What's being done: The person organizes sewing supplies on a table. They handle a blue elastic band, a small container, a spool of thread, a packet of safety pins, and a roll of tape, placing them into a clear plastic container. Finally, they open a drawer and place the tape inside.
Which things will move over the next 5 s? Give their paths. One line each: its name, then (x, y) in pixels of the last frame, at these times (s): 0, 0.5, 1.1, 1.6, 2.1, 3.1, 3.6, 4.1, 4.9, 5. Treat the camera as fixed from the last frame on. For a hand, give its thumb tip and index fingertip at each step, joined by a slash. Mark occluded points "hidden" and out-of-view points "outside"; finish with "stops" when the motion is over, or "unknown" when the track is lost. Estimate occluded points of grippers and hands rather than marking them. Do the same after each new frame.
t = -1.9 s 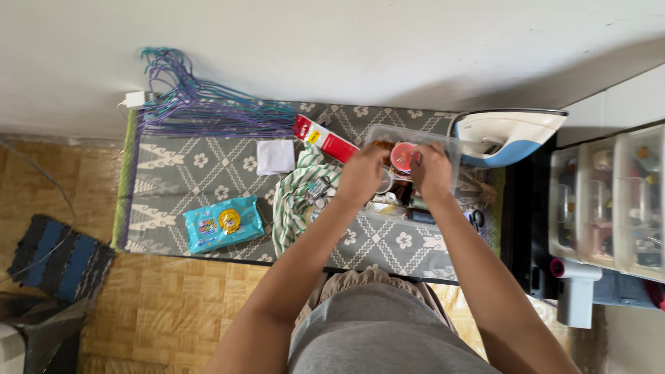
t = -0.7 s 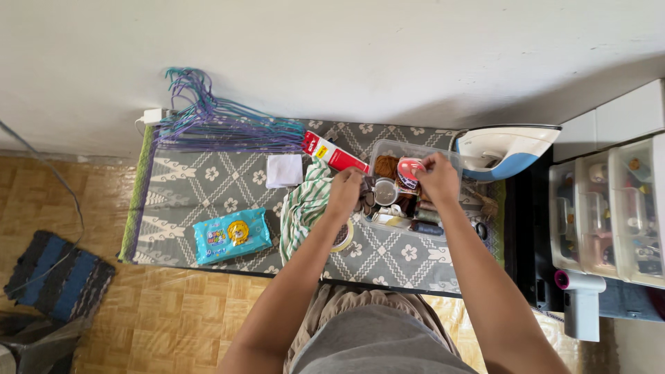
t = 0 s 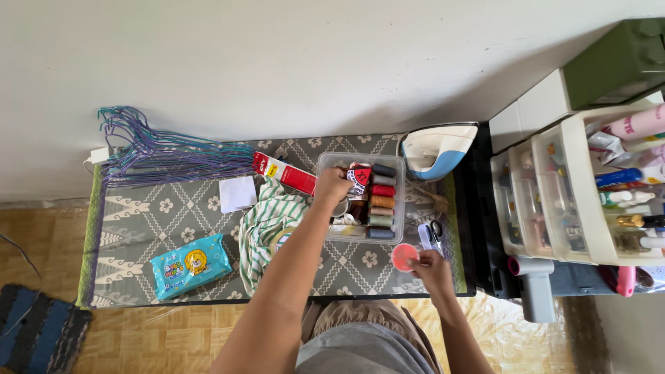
bunch of grey and white patches: (340, 217) (357, 227) (343, 283) (358, 288) (369, 290) (369, 301) (368, 319) (373, 320) (377, 294) (376, 293)
red and black patch: (359, 179) (379, 211) (367, 268) hidden hidden (360, 284) stops
small teal binder clip: hidden hidden (332, 271) (348, 277) hidden hidden (362, 314) (364, 314) (368, 283) (367, 282)
left hand: (350, 184)/(345, 180) (364, 222)/(362, 218) (332, 279)/(328, 264) (351, 291)/(346, 277) (364, 300)/(360, 287) (359, 292)/(355, 283) (359, 312)/(367, 302) (364, 317)/(375, 298) (364, 285)/(360, 286) (363, 284)/(359, 285)
right hand: (410, 260)/(417, 256) (409, 231)/(412, 218) (368, 272)/(370, 266) (371, 280)/(366, 280) (373, 289)/(372, 293) (378, 292)/(375, 288) (376, 308)/(368, 300) (377, 309)/(370, 303) (377, 289)/(373, 281) (375, 289)/(372, 283)

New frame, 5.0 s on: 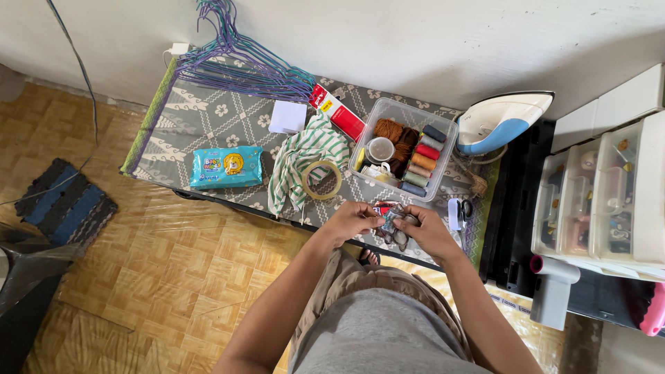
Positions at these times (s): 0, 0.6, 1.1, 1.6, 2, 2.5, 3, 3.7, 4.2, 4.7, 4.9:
bunch of grey and white patches: (395, 226) (415, 227) (400, 244) (407, 251) (408, 242) (384, 233) (379, 229) (353, 235) (311, 216) (303, 200) (302, 196)
red and black patch: (382, 208) (382, 208) (382, 208) (395, 211) (375, 208) (368, 214) (370, 215) (339, 218) (291, 192) (275, 168) (272, 164)
small teal binder clip: (388, 218) (344, 210) (344, 210) (344, 210) (344, 210) (344, 210) (344, 210) (344, 210) (344, 210) (353, 209) (356, 203)
left hand: (382, 221)/(377, 222) (352, 213)/(346, 204) (365, 213)/(365, 201) (383, 220)/(386, 208) (370, 220)/(364, 205) (370, 229)/(374, 219) (365, 222)/(376, 223) (351, 235)/(351, 227) (309, 212)/(309, 208) (300, 195)/(302, 191) (299, 192)/(301, 188)
right hand: (395, 223)/(393, 219) (416, 223)/(415, 220) (405, 242)/(407, 241) (413, 248)/(414, 244) (415, 241)/(415, 237) (392, 232)/(391, 225) (388, 229)/(389, 222) (360, 233)/(358, 224) (345, 209)/(347, 199) (342, 210)/(347, 206) (346, 204)/(349, 195)

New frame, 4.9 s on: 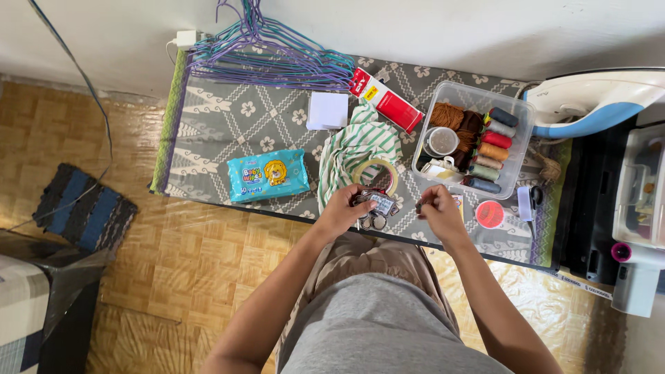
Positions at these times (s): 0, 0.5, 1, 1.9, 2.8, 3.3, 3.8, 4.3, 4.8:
bunch of grey and white patches: (376, 208) (379, 208) (368, 205) (367, 199) (371, 206) (372, 200) (376, 198) (382, 197) (388, 201)
small teal binder clip: (427, 205) hidden hidden hidden hidden hidden hidden (425, 201) (412, 187)
left hand: (374, 204)/(372, 198) (376, 214)/(378, 199) (364, 211)/(368, 195) (359, 207)/(372, 186) (368, 202)/(381, 192) (368, 203)/(379, 188) (375, 208)/(378, 192) (383, 200)/(386, 187) (387, 205)/(396, 192)
right hand: (420, 208)/(421, 198) (395, 206)/(400, 203) (401, 214)/(402, 206) (395, 206)/(395, 199) (383, 204)/(387, 198) (386, 209)/(389, 197) (387, 209)/(392, 198) (425, 205)/(417, 187) (416, 194)/(415, 185)

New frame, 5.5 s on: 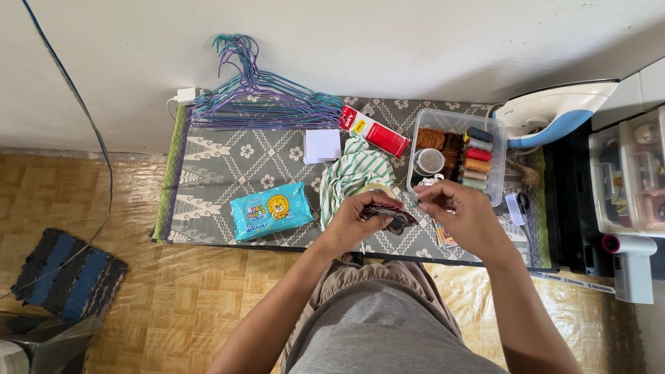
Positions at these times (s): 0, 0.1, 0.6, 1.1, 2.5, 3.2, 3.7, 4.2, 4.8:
bunch of grey and white patches: (391, 216) (390, 216) (392, 217) (388, 211) (398, 224) (392, 233) (393, 234) (387, 242) (377, 244)
small teal binder clip: (419, 203) (416, 204) (410, 202) (405, 208) (416, 217) (411, 223) (410, 227) (407, 232) (398, 232)
left hand: (391, 219)/(398, 207) (391, 219)/(396, 208) (392, 217)/(394, 207) (390, 210)/(392, 199) (402, 221)/(406, 207) (402, 223)/(406, 213) (399, 224)/(403, 217) (396, 229)/(403, 224) (389, 230)/(394, 226)
right hand: (420, 206)/(419, 195) (421, 210)/(423, 198) (417, 213)/(415, 193) (417, 214)/(416, 204) (430, 217)/(427, 209) (426, 226)/(426, 219) (424, 228)/(424, 223) (418, 231)/(423, 227) (409, 229)/(407, 218)

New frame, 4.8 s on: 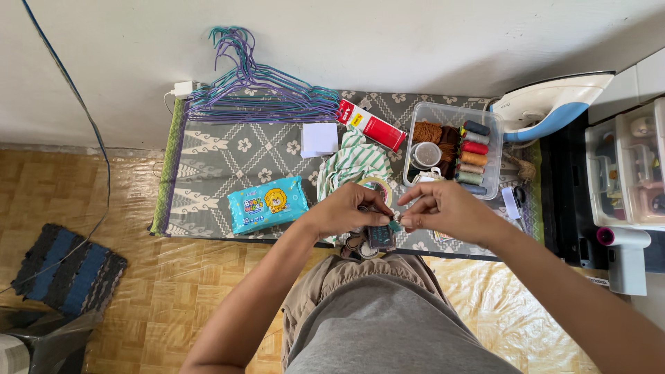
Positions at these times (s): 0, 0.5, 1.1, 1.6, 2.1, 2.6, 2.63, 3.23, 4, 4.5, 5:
bunch of grey and white patches: (374, 237) (379, 240) (380, 251) (376, 216) (373, 216) (378, 221) (377, 220) (406, 193) (444, 144) (437, 140) (441, 137)
small teal binder clip: (395, 225) (401, 230) (399, 246) (398, 223) (391, 229) (394, 229) (394, 228) (429, 193) (450, 128) (448, 126) (445, 124)
left hand: (386, 223)/(390, 219) (391, 228)/(396, 221) (391, 239)/(395, 234) (382, 221)/(381, 193) (384, 233)/(382, 197) (390, 235)/(390, 200) (390, 234)/(390, 200) (423, 192)/(415, 177) (396, 182)/(393, 179) (419, 195)/(418, 191) (419, 192)/(422, 189)
right hand: (406, 223)/(404, 212) (409, 231)/(415, 231) (405, 243)/(416, 249) (410, 222)/(406, 235) (404, 227)/(400, 244) (408, 229)/(401, 239) (408, 229)/(401, 239) (441, 196)/(433, 190) (455, 120)/(448, 117) (446, 123)/(445, 119) (457, 146)/(455, 138)

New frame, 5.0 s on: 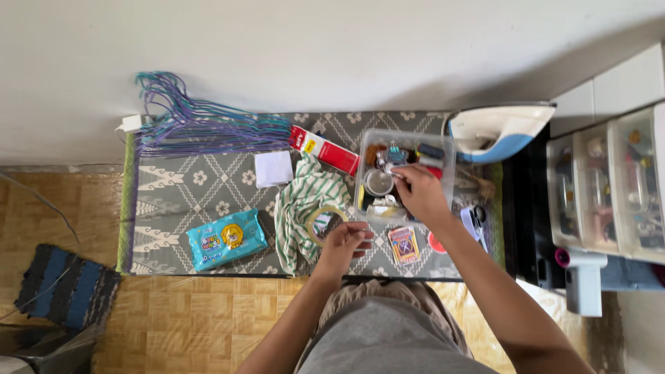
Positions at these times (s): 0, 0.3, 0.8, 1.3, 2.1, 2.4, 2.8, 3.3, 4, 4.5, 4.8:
orange needle packet: (403, 244) (400, 244) (397, 241) (383, 174) (368, 160) hidden hidden hidden hidden hidden hidden
orange needle packet with yellow back: hidden hidden hidden (397, 253) (397, 253) (397, 253) (399, 253) (384, 260) (376, 249) (379, 236) (392, 190)
left hand: (360, 234)/(365, 229) (378, 237)/(382, 234) (371, 245)/(376, 242) (347, 244)/(352, 239) (337, 250)/(342, 245) (342, 251)/(348, 246) (362, 252)/(367, 247) (382, 268)/(380, 258) (360, 244)/(364, 237) (362, 229)/(365, 212) (348, 233)/(350, 218)
right hand: (398, 184)/(395, 175) (401, 255)/(403, 240) (398, 260)/(403, 243) (383, 170)/(387, 165) (366, 151)/(364, 156) (376, 162)/(373, 157) (403, 260)/(416, 251) (396, 267)/(398, 259) (406, 240)/(397, 233) (390, 239)/(389, 237) (393, 196)/(396, 193)

